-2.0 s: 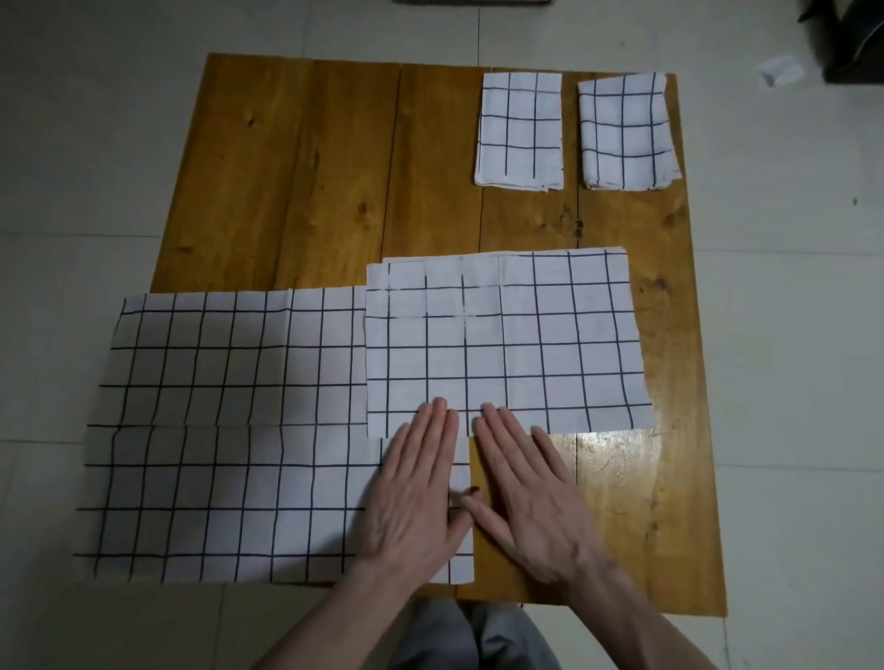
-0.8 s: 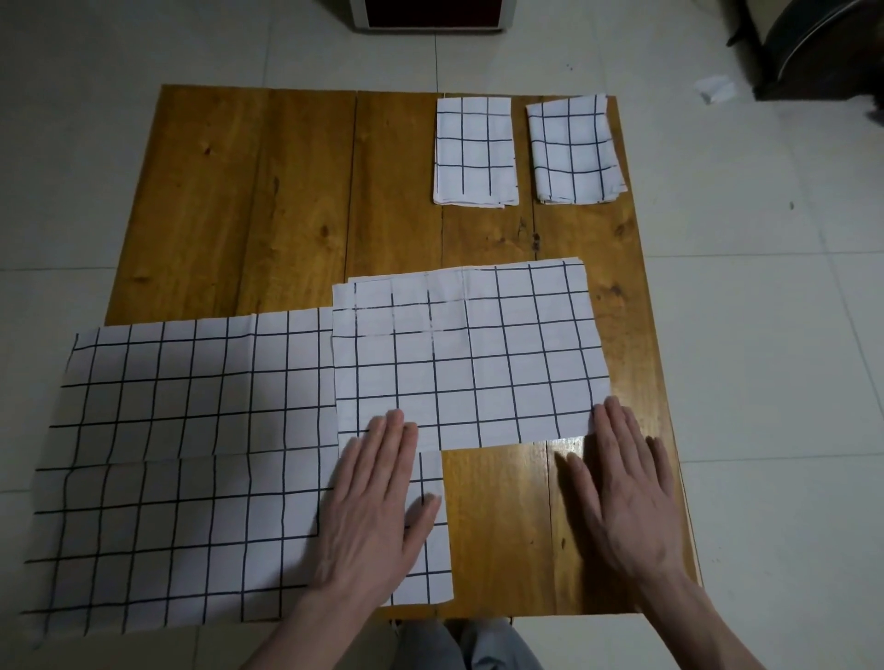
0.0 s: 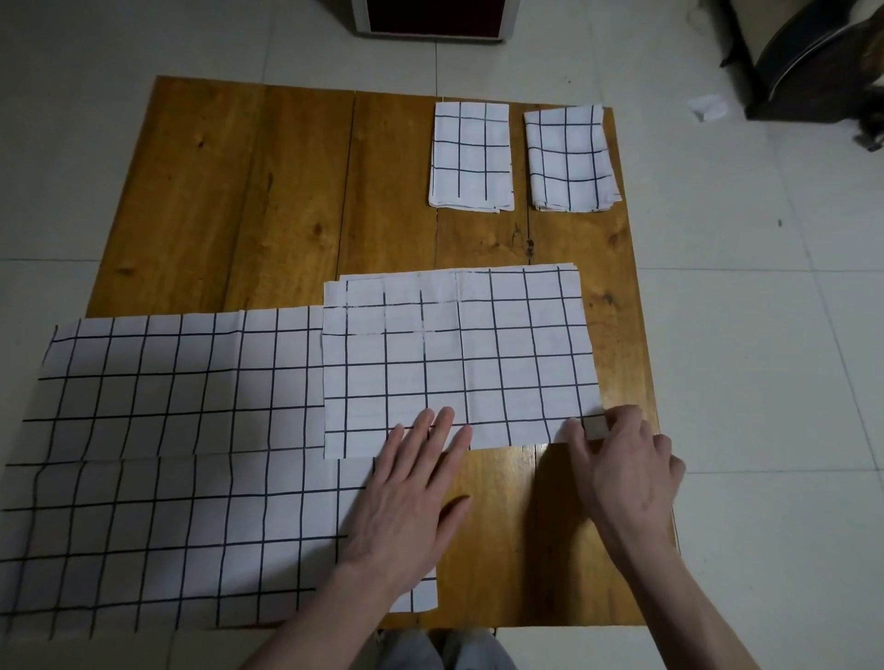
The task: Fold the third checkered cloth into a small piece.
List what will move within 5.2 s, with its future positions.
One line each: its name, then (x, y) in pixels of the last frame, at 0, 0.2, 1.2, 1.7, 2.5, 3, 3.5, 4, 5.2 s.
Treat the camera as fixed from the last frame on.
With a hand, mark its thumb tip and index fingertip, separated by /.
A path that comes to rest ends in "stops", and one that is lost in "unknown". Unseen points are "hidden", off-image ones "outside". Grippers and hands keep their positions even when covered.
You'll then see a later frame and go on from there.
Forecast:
white checkered cloth: (463, 362) (462, 363) (452, 374) (426, 381) (425, 382) (449, 358) (442, 359) stops
left hand: (467, 491)/(456, 425) (467, 490)/(458, 425) (426, 497)/(401, 443) (370, 519)/(355, 434) (384, 505)/(373, 450) (397, 487)/(384, 429) (419, 492)/(399, 432) (417, 485)/(401, 426) (416, 478)/(390, 424)
right hand: (576, 422)/(610, 427) (575, 420)/(595, 424) (516, 448)/(521, 408) (387, 470)/(379, 434) (466, 408)/(452, 364) (470, 418)/(486, 368) (437, 481)/(444, 418) (425, 487)/(432, 421) (491, 445)/(524, 395)

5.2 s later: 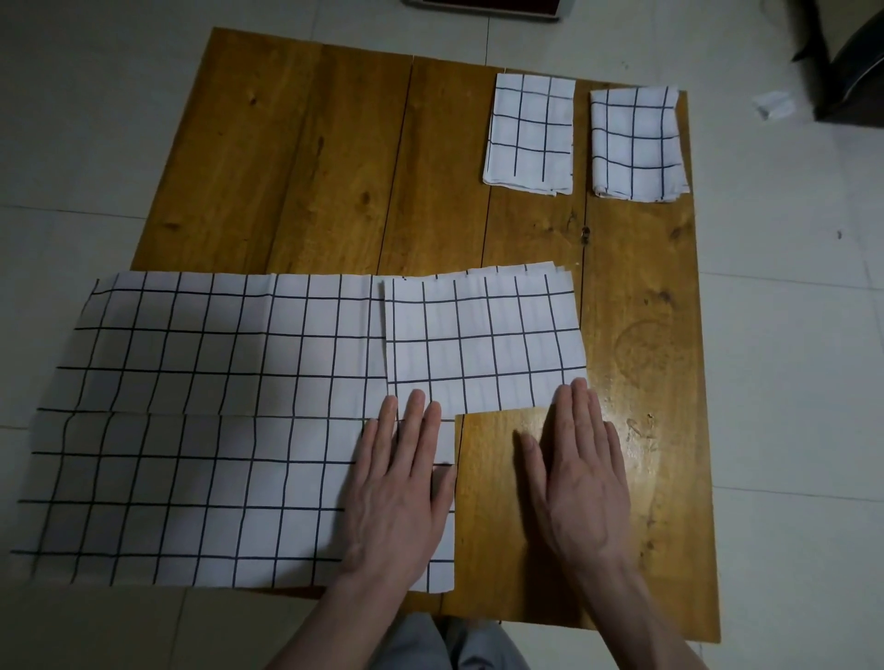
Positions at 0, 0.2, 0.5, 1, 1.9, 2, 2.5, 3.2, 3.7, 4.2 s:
white checkered cloth: (483, 341) (489, 344) (522, 369) (521, 363) (515, 365) (510, 367) (476, 361) (465, 360) (475, 372) (474, 365)
left hand: (450, 463)/(427, 405) (452, 464)/(432, 407) (482, 496)/(462, 433) (507, 483)/(498, 425) (499, 483)/(480, 419) (478, 481)/(448, 418) (443, 480)/(425, 418) (425, 475)/(428, 417) (439, 470)/(440, 408) (463, 440)/(476, 402)
right hand: (531, 438)/(568, 390) (540, 434)/(573, 389) (578, 458)/(604, 417) (599, 412)/(637, 391) (602, 403)/(582, 386) (588, 405)/(582, 371) (480, 439)/(476, 389) (447, 454)/(449, 397) (495, 451)/(497, 380) (504, 436)/(504, 374)

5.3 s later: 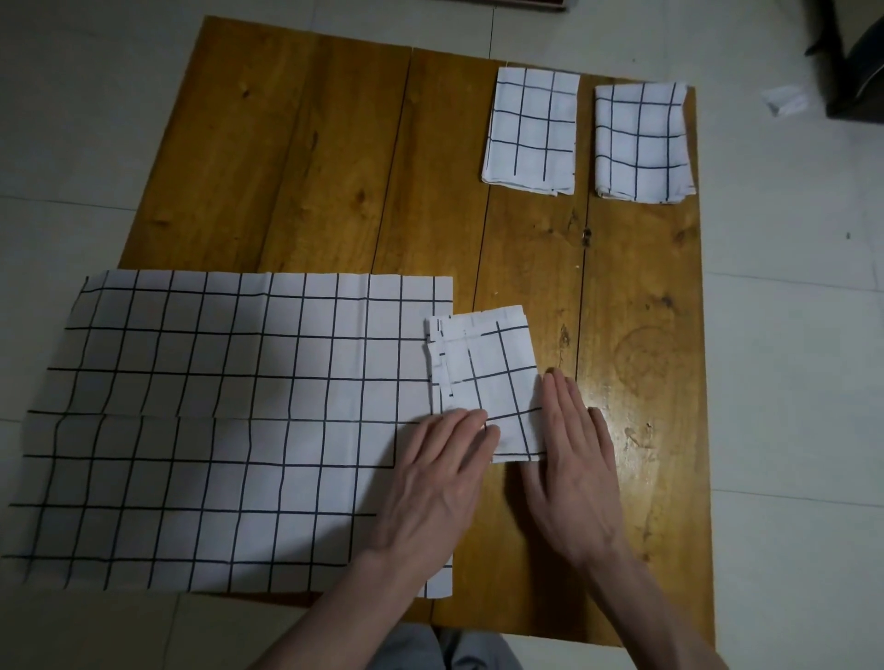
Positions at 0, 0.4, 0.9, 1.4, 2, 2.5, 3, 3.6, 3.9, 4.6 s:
white checkered cloth: (486, 384) (481, 386) (481, 370) (504, 370) (514, 371) (515, 370) (516, 372) (518, 380) (530, 407) (723, 484)
left hand: (471, 464)/(488, 425) (480, 474)/(463, 420) (457, 472)/(448, 413) (463, 468)/(447, 409) (481, 479)/(473, 416) (477, 470)/(470, 411) (482, 472)/(469, 413) (490, 447)/(475, 412) (511, 463)/(490, 418) (572, 450)/(584, 404)
right hand: (531, 447)/(551, 380) (505, 475)/(519, 397) (481, 461)/(497, 400) (501, 445)/(504, 393) (488, 475)/(497, 414) (524, 479)/(544, 416) (551, 440)/(567, 386) (524, 382)/(550, 343) (553, 408)/(574, 397) (876, 535)/(864, 479)

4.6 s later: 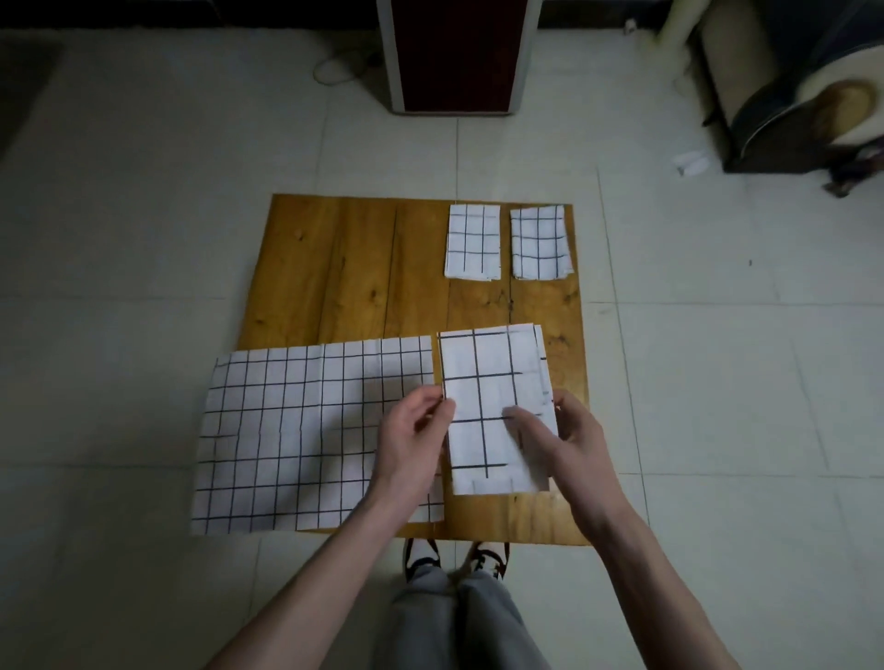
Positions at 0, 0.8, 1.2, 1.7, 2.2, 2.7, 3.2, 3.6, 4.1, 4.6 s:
white checkered cloth: (497, 409) (728, 397) outside outside (809, 67) outside outside outside outside outside
left hand: (450, 402)/(453, 389) (657, 373)/(658, 362) (879, 373)/(865, 360) outside (778, 45)/(771, 42) outside outside outside outside outside
right hand: (513, 410)/(523, 400) (827, 385)/(834, 402) outside outside outside outside outside outside outside outside

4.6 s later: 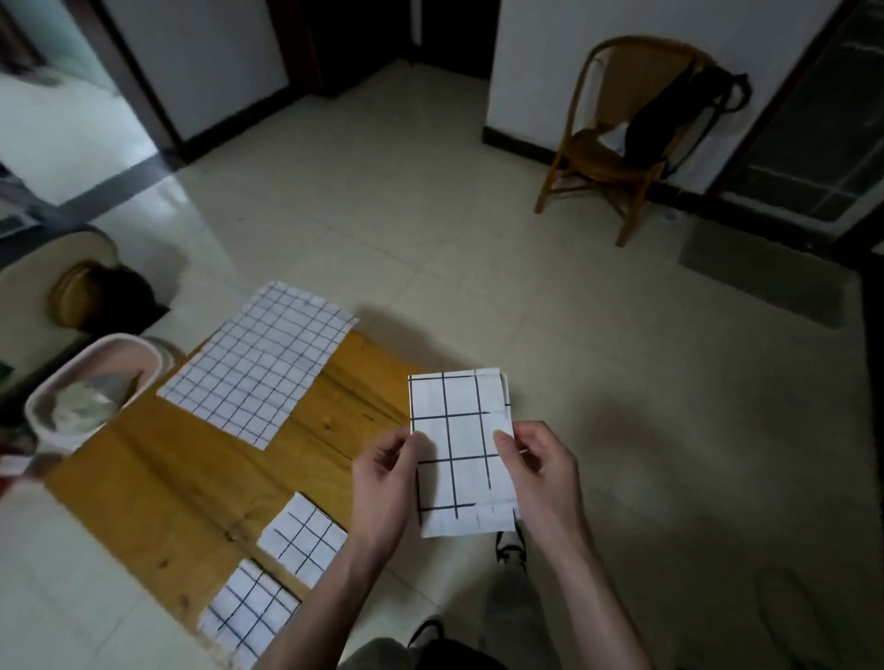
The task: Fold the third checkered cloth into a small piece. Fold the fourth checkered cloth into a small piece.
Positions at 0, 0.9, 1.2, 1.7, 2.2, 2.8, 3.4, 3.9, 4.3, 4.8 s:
white checkered cloth: (463, 452) (371, 420) (343, 436) (334, 456) (350, 476) (350, 477) (355, 466) stops
left hand: (417, 437)/(436, 442) (329, 443)/(334, 434) (309, 463)/(309, 455) (304, 480)/(302, 474) (325, 499)/(320, 495) (330, 493)/(320, 496) (307, 457)/(292, 458) (356, 325)/(323, 323) (451, 238)/(420, 233) (490, 176)/(460, 174)
right hand: (498, 437)/(499, 441) (386, 392)/(390, 394) (357, 406)/(359, 407) (345, 431)/(344, 431) (360, 453)/(357, 451) (359, 456)/(360, 452) (348, 420)/(344, 401) (410, 301)/(413, 275) (491, 224)/(488, 217) (522, 153)/(510, 151)

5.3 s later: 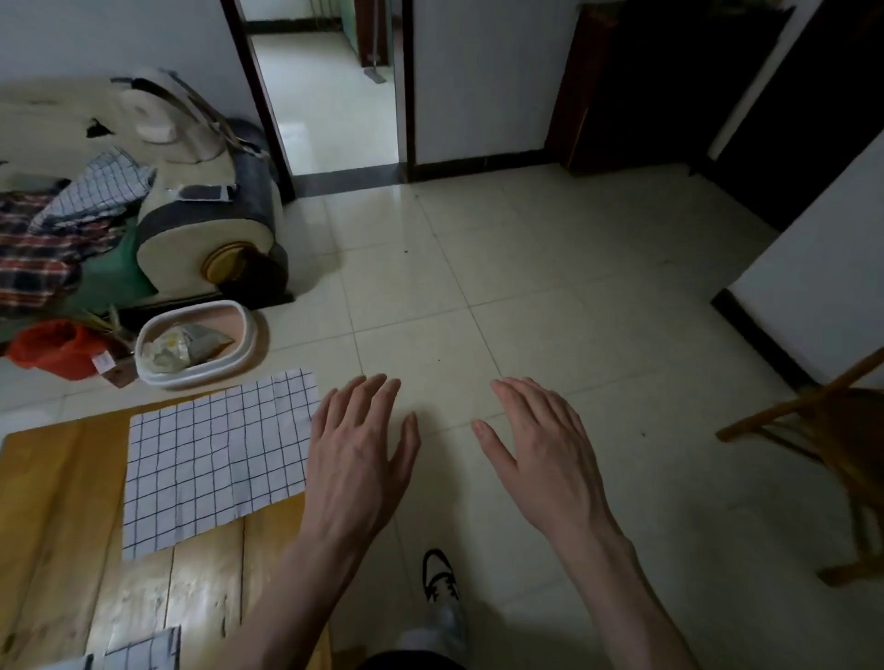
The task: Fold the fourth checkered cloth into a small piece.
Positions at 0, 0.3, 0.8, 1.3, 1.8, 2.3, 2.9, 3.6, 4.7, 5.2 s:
left hand: (410, 418)/(391, 382) (407, 316)/(388, 296) (379, 234)/(358, 225) (350, 182)/(325, 183) (263, 164)/(237, 173) (155, 151)/(129, 164) (80, 181)/(58, 196) (92, 219)/(93, 248) (179, 351)/(195, 375) (214, 409)/(227, 424)
right hand: (482, 419)/(498, 388) (466, 304)/(477, 285) (423, 216)/(426, 208) (380, 161)/(374, 159) (288, 142)/(277, 138) (175, 131)/(158, 125) (72, 161)/(44, 163) (50, 202)/(18, 223) (132, 354)/(115, 387) (174, 415)/(171, 445)

